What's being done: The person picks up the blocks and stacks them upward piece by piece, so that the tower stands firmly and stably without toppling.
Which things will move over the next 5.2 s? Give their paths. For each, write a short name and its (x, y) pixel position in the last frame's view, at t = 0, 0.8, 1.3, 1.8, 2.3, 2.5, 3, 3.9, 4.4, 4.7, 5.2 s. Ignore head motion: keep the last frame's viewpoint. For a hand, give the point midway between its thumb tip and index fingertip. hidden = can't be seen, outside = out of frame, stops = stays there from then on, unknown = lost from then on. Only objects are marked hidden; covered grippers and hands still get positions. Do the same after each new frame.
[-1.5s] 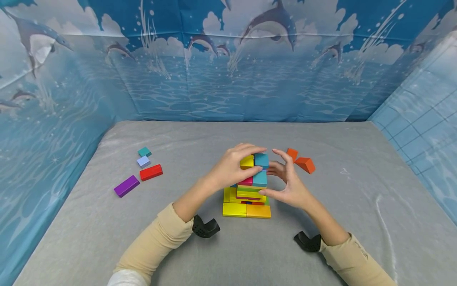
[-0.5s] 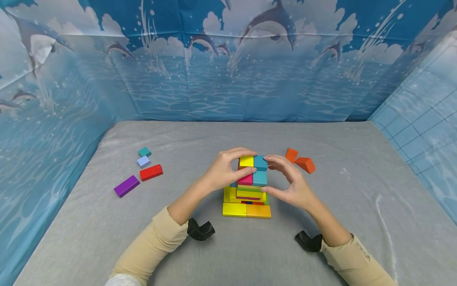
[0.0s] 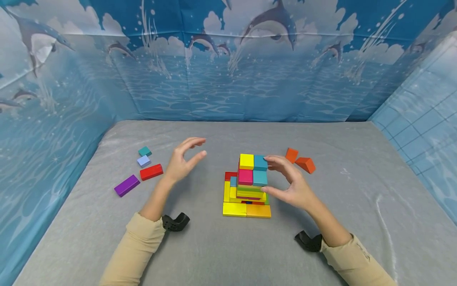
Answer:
light blue square block: (144, 161) (144, 160) (165, 152) (224, 170) (241, 174) (244, 173) stops
teal square block: (145, 151) (145, 151) (145, 151) (145, 151) (145, 151) (145, 151) (145, 151) (145, 151) (145, 151) (154, 146) (221, 146)
left hand: (213, 147) (151, 160) (172, 154) (231, 173) (249, 178) (251, 177) (255, 176) (170, 143) (152, 152) (162, 146) (227, 150)

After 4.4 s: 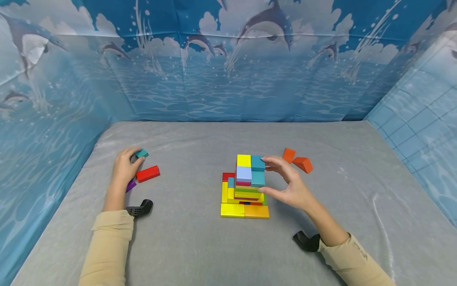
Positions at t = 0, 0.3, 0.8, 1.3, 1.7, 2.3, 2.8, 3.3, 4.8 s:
teal square block: (141, 153) (151, 148) (218, 149) (260, 170) stops
red rectangular block: (148, 173) (148, 173) (148, 173) (148, 173) (148, 173) (148, 173) (148, 173) (148, 173) (238, 149)
left hand: (149, 153) (159, 148) (224, 151) (267, 175) (267, 179) (267, 181) (240, 170) (160, 166) (240, 152)

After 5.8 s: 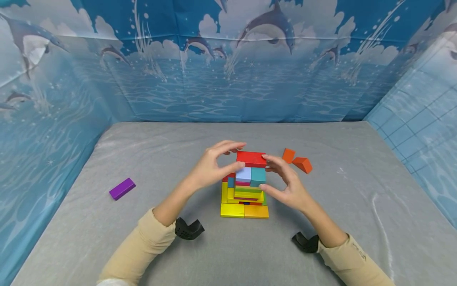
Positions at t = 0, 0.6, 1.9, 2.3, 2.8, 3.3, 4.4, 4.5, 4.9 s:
purple rectangular block: (122, 188) (122, 188) (171, 164) (228, 167) (249, 173) stops
left hand: (249, 156) (168, 170) (172, 171) (228, 173) (250, 178) (252, 176) (251, 173) stops
right hand: (270, 173) (270, 173) (270, 172) (270, 172) (269, 172) (270, 173) (299, 148) (301, 148) (299, 152)

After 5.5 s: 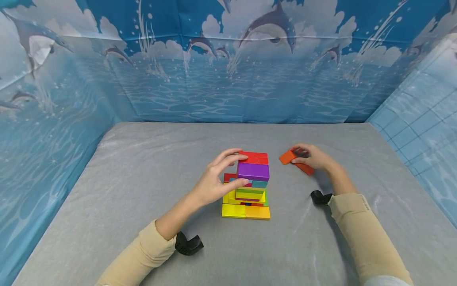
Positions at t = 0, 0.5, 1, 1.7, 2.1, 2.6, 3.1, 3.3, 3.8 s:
orange triangular block: (288, 157) (282, 136) (258, 154) (253, 155) stops
orange triangular block: (306, 168) (306, 168) (306, 168) (306, 168) (306, 168) (304, 166) (304, 163) (298, 150) (264, 166)
right hand: (298, 155) (294, 138) (268, 155) (271, 150) (309, 151) (314, 162) (310, 160) (307, 150) (278, 168)

